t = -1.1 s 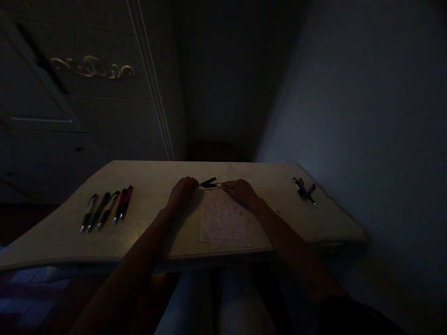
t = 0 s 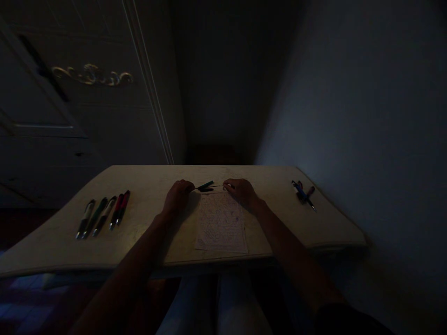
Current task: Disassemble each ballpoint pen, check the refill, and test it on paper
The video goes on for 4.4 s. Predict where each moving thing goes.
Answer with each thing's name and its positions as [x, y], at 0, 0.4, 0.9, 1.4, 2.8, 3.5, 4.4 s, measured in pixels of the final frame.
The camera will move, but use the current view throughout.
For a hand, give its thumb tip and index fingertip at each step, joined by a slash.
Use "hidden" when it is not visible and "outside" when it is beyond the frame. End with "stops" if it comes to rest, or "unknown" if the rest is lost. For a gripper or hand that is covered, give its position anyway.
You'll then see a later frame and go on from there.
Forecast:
left hand: [191, 187]/[194, 190] [192, 188]/[195, 190] [192, 188]/[196, 191] [192, 188]/[196, 191] [192, 188]/[196, 192] [197, 191]/[201, 193] [204, 196]/[207, 196]

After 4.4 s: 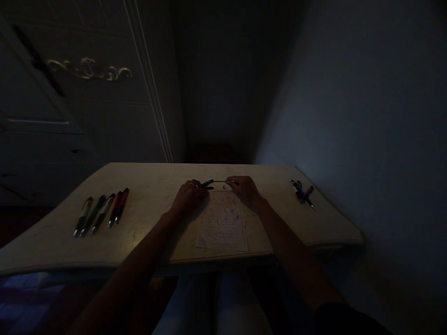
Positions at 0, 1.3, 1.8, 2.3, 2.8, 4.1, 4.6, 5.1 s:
left hand: [204, 194]/[207, 195] [198, 188]/[201, 188] [198, 188]/[201, 188] [200, 189]/[203, 189] [203, 189]/[205, 189] [204, 189]/[205, 185] [207, 191]/[206, 188] [199, 190]/[201, 187]

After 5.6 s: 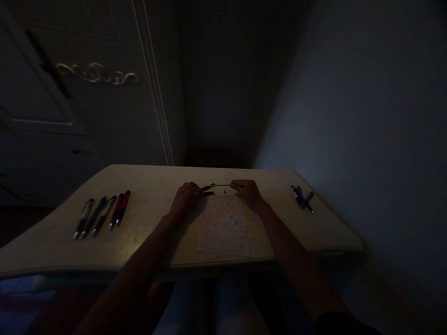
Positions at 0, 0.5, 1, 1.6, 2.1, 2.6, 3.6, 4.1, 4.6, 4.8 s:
thin pen refill: [223, 185] [223, 184] [222, 184] [216, 187] [206, 183] [191, 189] [191, 190] stops
left hand: [201, 194]/[203, 195] [199, 192]/[204, 193] [205, 192]/[203, 182] [204, 189]/[206, 190] [194, 185]/[196, 186] [179, 192]/[181, 192] [179, 193]/[181, 193] [181, 194]/[182, 194] stops
right hand: [230, 186]/[228, 186] [231, 185]/[228, 186] [229, 185]/[226, 186] [224, 187]/[220, 187] [228, 182]/[226, 179] [214, 195]/[211, 192] stops

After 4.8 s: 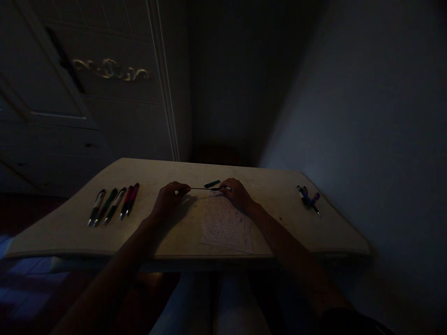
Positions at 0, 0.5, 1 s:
left hand: [188, 189]/[190, 190] [189, 190]/[191, 190] [196, 193]/[199, 192]

